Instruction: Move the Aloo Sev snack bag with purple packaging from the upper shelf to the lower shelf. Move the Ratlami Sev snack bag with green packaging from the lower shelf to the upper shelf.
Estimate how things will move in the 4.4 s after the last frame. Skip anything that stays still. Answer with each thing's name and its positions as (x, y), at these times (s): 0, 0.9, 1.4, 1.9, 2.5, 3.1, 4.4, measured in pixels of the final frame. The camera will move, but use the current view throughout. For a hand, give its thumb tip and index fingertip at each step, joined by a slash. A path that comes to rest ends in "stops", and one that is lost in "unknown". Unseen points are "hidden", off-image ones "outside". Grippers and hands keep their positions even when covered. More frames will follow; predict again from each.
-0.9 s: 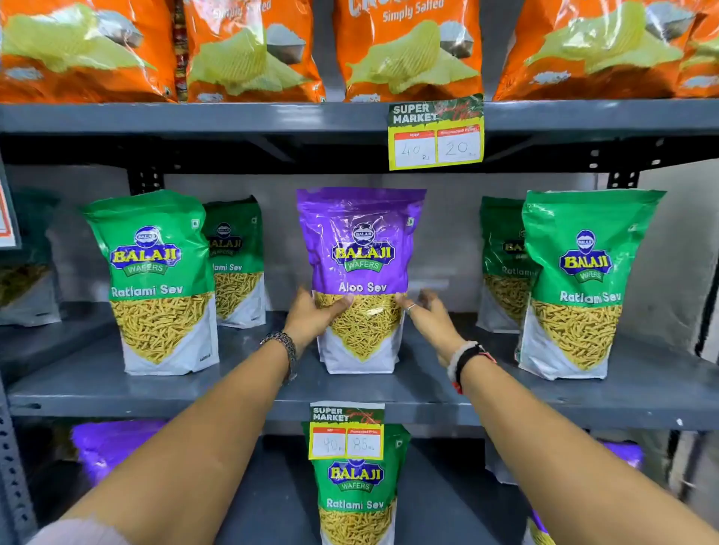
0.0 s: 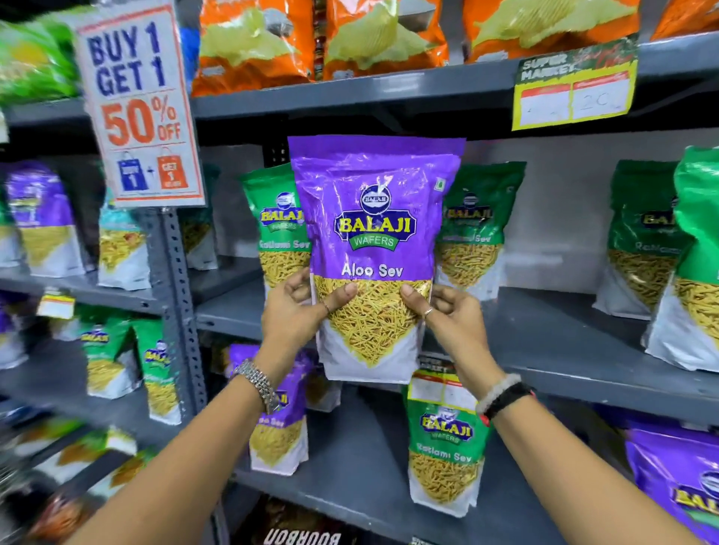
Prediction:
purple Aloo Sev snack bag: (374, 258) (348, 431) (354, 415) (356, 423) stops
green Ratlami Sev snack bag: (446, 444) (446, 444) (446, 444) (446, 444) (448, 443) (579, 527) (537, 251)
left hand: (357, 290)/(336, 275) (330, 470)/(320, 439) (343, 448)/(331, 422) (361, 500)/(362, 495) (434, 471)/(421, 461) outside (523, 312)/(488, 284)
right hand: (401, 291)/(404, 294) (371, 465)/(378, 449) (377, 448)/(385, 442) (450, 502)/(457, 501) (453, 470)/(467, 456) outside (543, 316)/(568, 293)

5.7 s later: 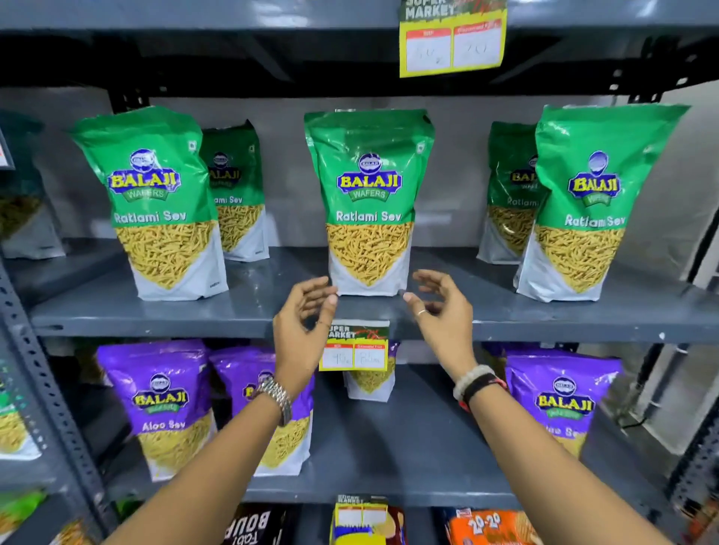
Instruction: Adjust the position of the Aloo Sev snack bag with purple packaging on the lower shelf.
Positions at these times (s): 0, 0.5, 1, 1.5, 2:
purple Aloo Sev snack bag: (270, 410) (270, 410) (269, 402) (316, 402) (374, 403)
left hand: (334, 298)/(330, 283) (290, 414)/(289, 405) (249, 433)/(245, 428) (302, 435)/(287, 428) (359, 431)/(340, 425)
right hand: (406, 296)/(416, 274) (364, 419)/(370, 406) (289, 444)/(302, 431) (341, 436)/(346, 430) (397, 438)/(403, 430)

